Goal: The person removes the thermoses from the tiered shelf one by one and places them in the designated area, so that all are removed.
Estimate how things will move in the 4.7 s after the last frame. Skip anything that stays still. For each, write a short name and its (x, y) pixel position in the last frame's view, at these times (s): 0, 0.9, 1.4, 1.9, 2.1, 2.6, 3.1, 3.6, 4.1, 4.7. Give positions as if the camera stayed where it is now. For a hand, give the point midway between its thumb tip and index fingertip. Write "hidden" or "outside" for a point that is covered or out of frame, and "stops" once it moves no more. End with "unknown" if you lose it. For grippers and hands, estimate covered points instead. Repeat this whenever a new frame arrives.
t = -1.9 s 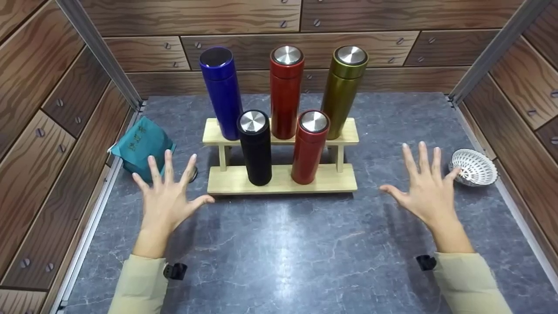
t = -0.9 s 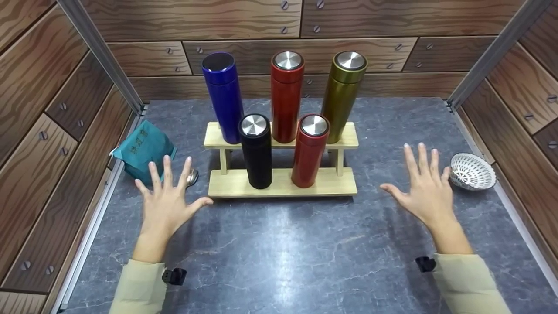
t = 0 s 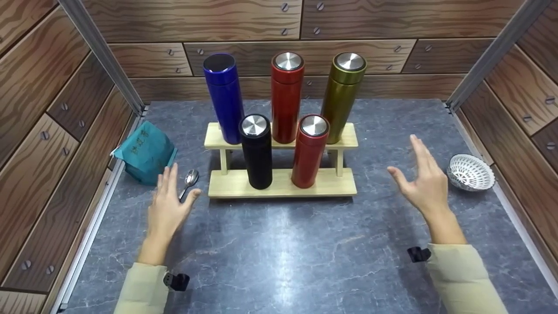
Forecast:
olive-gold thermos: (341, 98) (341, 98) (341, 98) (341, 98) (341, 98) (341, 97) (342, 97) (352, 101) (376, 104) (399, 106)
left hand: (199, 180) (206, 191) (215, 196) (217, 195) (219, 195) (222, 194) stops
right hand: (404, 158) (392, 134) (378, 122) (369, 99) (366, 91) (355, 82) (352, 81) (365, 83) (392, 86) (417, 90)

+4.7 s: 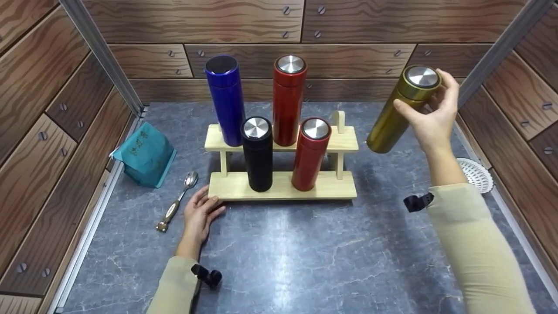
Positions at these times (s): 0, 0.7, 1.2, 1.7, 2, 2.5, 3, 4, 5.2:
olive-gold thermos: (400, 110) (390, 129) (383, 136) (378, 141) stops
right hand: (418, 95) (406, 114) (398, 123) (392, 129) (392, 131) (393, 132) (400, 128) (407, 109) (347, 92)

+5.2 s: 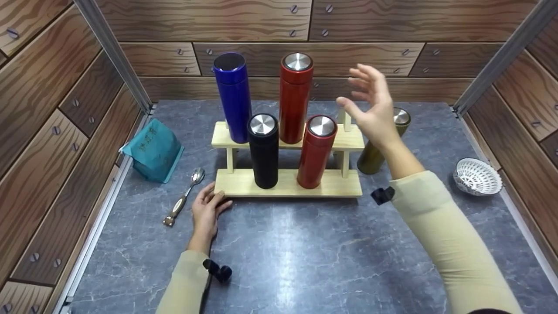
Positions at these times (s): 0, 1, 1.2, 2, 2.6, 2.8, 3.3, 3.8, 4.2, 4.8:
red thermos with steel top: (295, 99) (295, 99) (295, 99) (294, 98) (294, 99) (296, 100) (308, 98) (320, 100) (331, 99) (355, 108)
right hand: (354, 90) (315, 75) (312, 76) (303, 74) (301, 79) (303, 80) (315, 79) (329, 79) (343, 77) (367, 84)

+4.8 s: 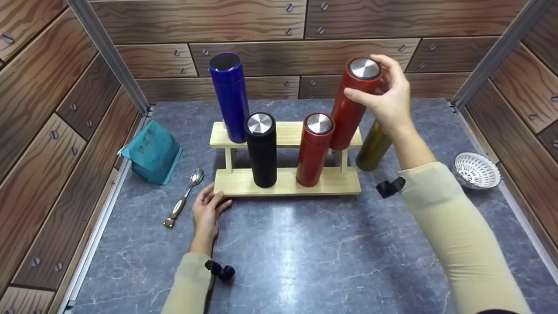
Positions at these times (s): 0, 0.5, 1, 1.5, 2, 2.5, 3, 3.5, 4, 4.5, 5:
red thermos with steel top: (352, 105) (362, 113) (383, 126) (413, 134) (430, 138) (426, 140) (419, 141) (411, 141) stops
right hand: (363, 81) (377, 91) (401, 105) (432, 113) (452, 119) (447, 122) (439, 126) (429, 126) (425, 125) (425, 124) (431, 126)

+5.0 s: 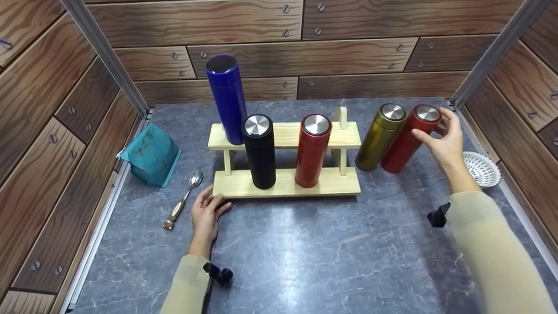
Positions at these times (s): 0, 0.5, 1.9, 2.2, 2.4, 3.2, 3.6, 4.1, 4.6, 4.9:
right hand: (430, 125) (442, 123) (424, 101) (408, 95) (394, 90) (348, 84) (329, 79) (299, 73) (269, 74) (260, 76)

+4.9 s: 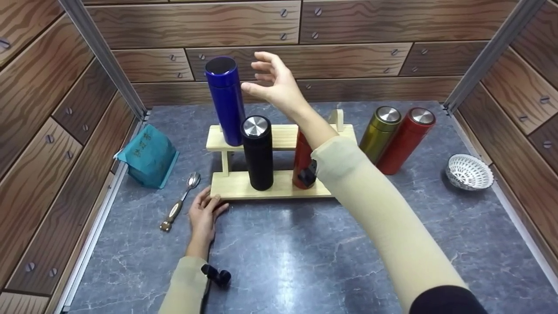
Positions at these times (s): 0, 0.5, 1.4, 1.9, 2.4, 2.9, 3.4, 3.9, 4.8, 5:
blue thermos: (227, 101) (227, 101) (226, 103) (234, 99) (244, 96) (269, 90) (297, 87) (328, 84) (361, 105) (367, 108)
right hand: (259, 78) (242, 76) (228, 84) (233, 78) (245, 74) (273, 68) (305, 63) (339, 60) (379, 78) (387, 82)

